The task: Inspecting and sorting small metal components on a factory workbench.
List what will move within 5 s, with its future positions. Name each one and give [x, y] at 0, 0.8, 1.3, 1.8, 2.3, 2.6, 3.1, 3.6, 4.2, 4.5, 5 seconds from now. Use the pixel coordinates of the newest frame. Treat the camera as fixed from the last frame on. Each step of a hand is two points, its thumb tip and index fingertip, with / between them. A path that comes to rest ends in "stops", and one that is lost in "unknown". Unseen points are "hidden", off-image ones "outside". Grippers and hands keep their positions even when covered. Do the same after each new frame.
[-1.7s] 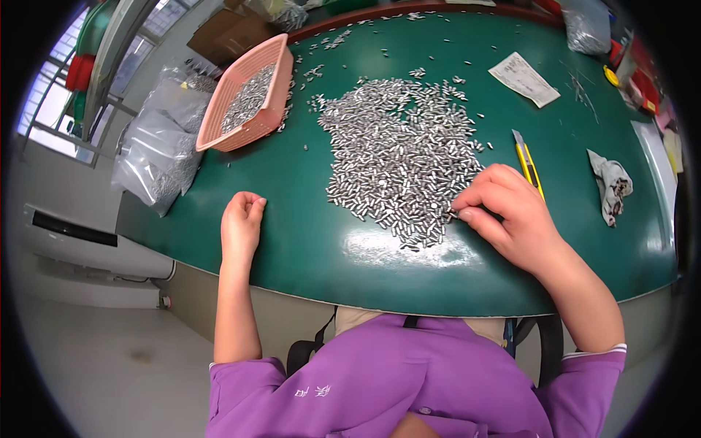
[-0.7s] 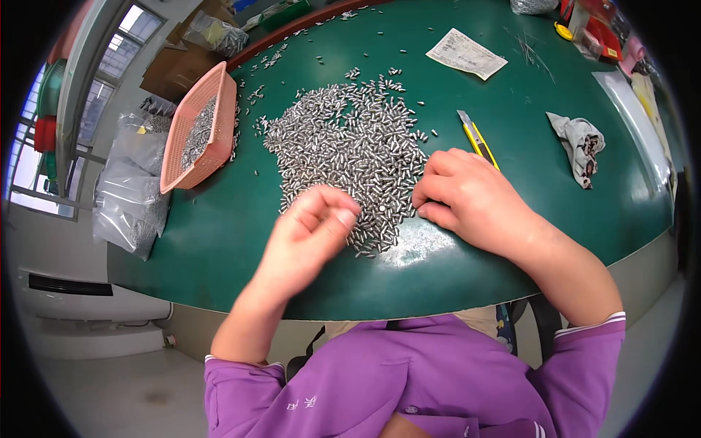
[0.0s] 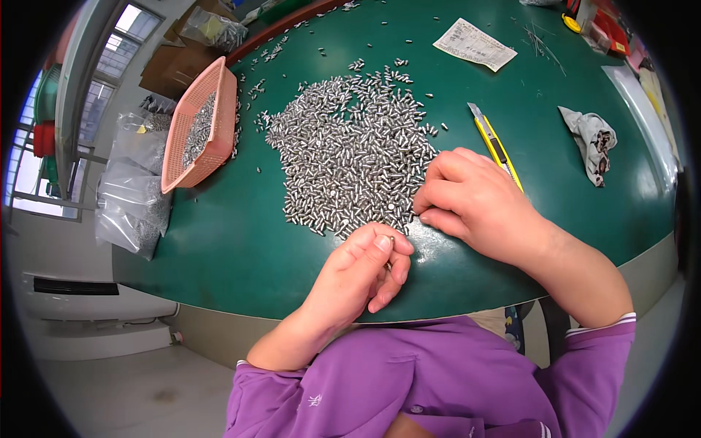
handful of small silver metal parts: hidden hidden [386, 260] [384, 258] [383, 256] [383, 256] [379, 241] [384, 256] [383, 243] [385, 258] [385, 253]
left hand: [383, 231]/[408, 245] [389, 238]/[403, 242] [377, 232]/[402, 248] [392, 245]/[405, 236] [375, 229]/[398, 238] [374, 229]/[400, 237] [390, 240]/[401, 229] [375, 226]/[401, 232] [392, 242]/[403, 235] [380, 228]/[398, 237] [378, 230]/[396, 236]
right hand: [432, 218]/[428, 209] [416, 231]/[409, 218] [436, 206]/[438, 197] [409, 242]/[409, 227] [425, 215]/[422, 204] [432, 214]/[430, 205] [409, 243]/[405, 232] [435, 204]/[436, 195] [410, 244]/[408, 231] [427, 216]/[425, 205] [443, 193]/[436, 182]

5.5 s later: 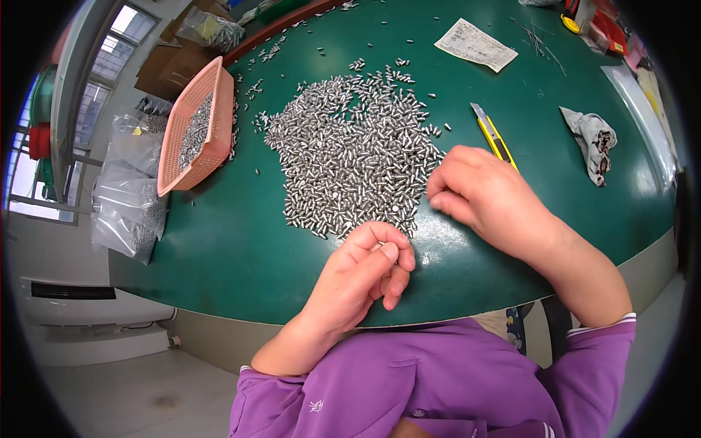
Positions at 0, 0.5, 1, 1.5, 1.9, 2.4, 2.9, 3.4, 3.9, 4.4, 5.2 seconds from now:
handful of small silver metal parts: [380, 246] [381, 248] hidden hidden hidden hidden [360, 215] [373, 210] [375, 215] [381, 221] [375, 227]
small silver metal part: hidden [412, 226] [522, 240] hidden hidden hidden hidden hidden hidden hidden hidden
left hand: [392, 240]/[403, 243] [395, 242]/[405, 243] [390, 241]/[400, 239] [385, 250]/[396, 246] [399, 246]/[411, 237] [373, 203]/[391, 184] [356, 197]/[365, 202] [369, 211]/[380, 196] [394, 214]/[407, 207] [372, 196]/[396, 203] [373, 203]/[387, 218]
right hand: [440, 205]/[442, 196] [419, 232]/[410, 221] [492, 217]/[480, 189] [554, 268]/[552, 253] [478, 245]/[467, 228] [393, 200]/[366, 175] [441, 173]/[432, 154] [429, 171]/[416, 153] [413, 198]/[387, 170] [430, 190]/[422, 179] [448, 160]/[439, 138]

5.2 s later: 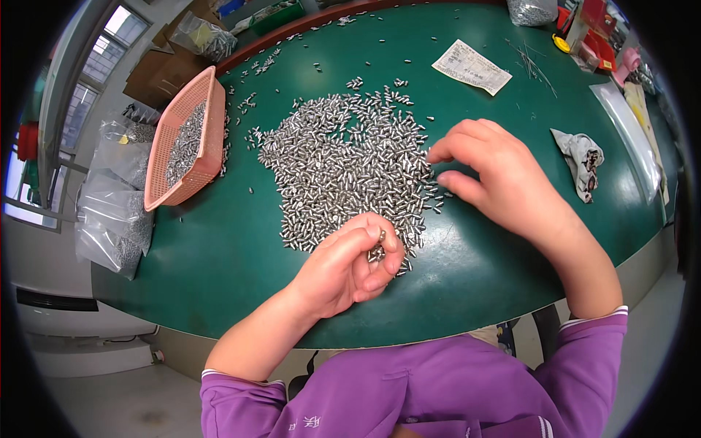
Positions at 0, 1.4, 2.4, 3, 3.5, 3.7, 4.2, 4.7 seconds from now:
handful of small silver metal parts: [377, 251] [382, 247] [376, 241] [387, 250] [373, 238] [376, 237] [380, 246] [384, 233]
left hand: [375, 226]/[389, 242] [378, 217]/[400, 227] [396, 237]/[403, 236] [379, 223]/[404, 231] [391, 236]/[400, 229] [389, 229]/[398, 229] [375, 216]/[397, 225] [404, 233]/[412, 225]
right hand: [447, 184]/[441, 162] [450, 207]/[448, 193] [423, 223]/[415, 213] [447, 209]/[447, 200] [411, 239]/[407, 229] [421, 220]/[418, 208] [446, 229]/[441, 218] [431, 226]/[426, 219]

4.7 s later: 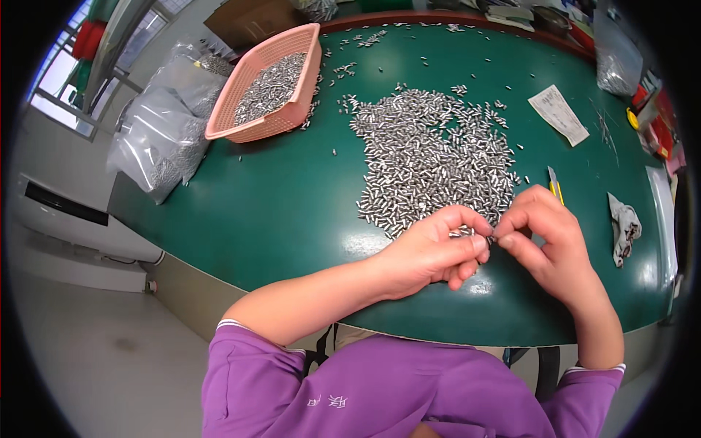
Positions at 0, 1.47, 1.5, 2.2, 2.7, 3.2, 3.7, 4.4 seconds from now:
handful of small silver metal parts: [462, 232] [455, 234] [455, 233] [455, 234] [456, 233] [461, 248] [463, 248] [459, 254]
left hand: [482, 237]/[486, 233] [475, 237]/[480, 237] [474, 235]/[480, 236] [474, 235]/[484, 232] [472, 233]/[480, 237] [464, 222]/[482, 233] stops
right hand: [504, 239]/[504, 231] [491, 236]/[493, 226] [496, 230]/[498, 220] [503, 225]/[504, 216] [504, 228]/[504, 217] [504, 239]/[505, 230] [500, 234]/[500, 226] [510, 219]/[511, 209]

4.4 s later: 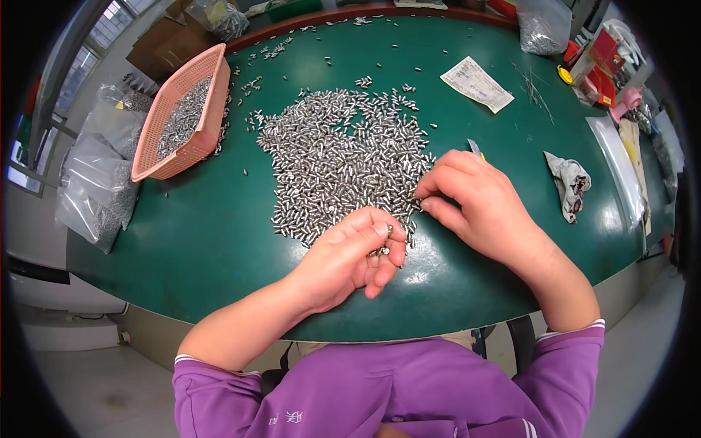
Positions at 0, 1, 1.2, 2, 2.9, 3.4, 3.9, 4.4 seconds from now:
handful of small silver metal parts: [380, 251] [384, 248] [381, 247] [372, 230] [372, 233] [376, 238] [387, 250] [374, 236]
left hand: [381, 222]/[400, 231] [386, 224]/[400, 230] [382, 222]/[401, 230] [391, 230]/[397, 226] [392, 233]/[397, 229] [395, 238]/[400, 239] [390, 228]/[404, 236] [394, 236]/[404, 234]
right hand: [432, 203]/[431, 193] [424, 215]/[422, 205] [424, 219]/[423, 208] [408, 234]/[406, 223] [413, 229]/[410, 220] [409, 239]/[402, 227] [425, 206]/[420, 196] [427, 208]/[423, 201]

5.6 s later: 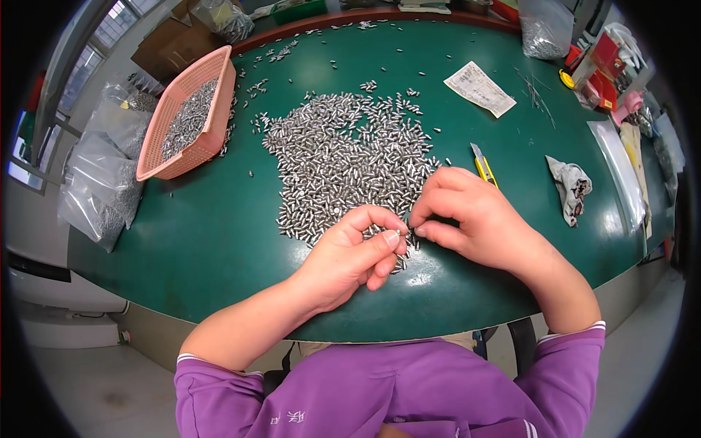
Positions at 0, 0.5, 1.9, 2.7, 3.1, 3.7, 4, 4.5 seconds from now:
handful of small silver metal parts: [373, 232] [377, 232] [377, 234] [389, 247] [384, 244] [385, 244] [385, 248] [387, 250]
left hand: [393, 231]/[400, 227] [394, 234]/[402, 225] [393, 238]/[403, 228] [388, 227]/[402, 229] [380, 221]/[399, 224] [381, 222]/[394, 221] [387, 224]/[398, 223] [390, 226]/[400, 230]
right hand: [425, 230]/[421, 220] [421, 230]/[418, 220] [420, 230]/[417, 220] [422, 230]/[419, 222] [421, 227]/[421, 217] [419, 232]/[418, 221] [413, 229]/[413, 221] [423, 209]/[421, 198]

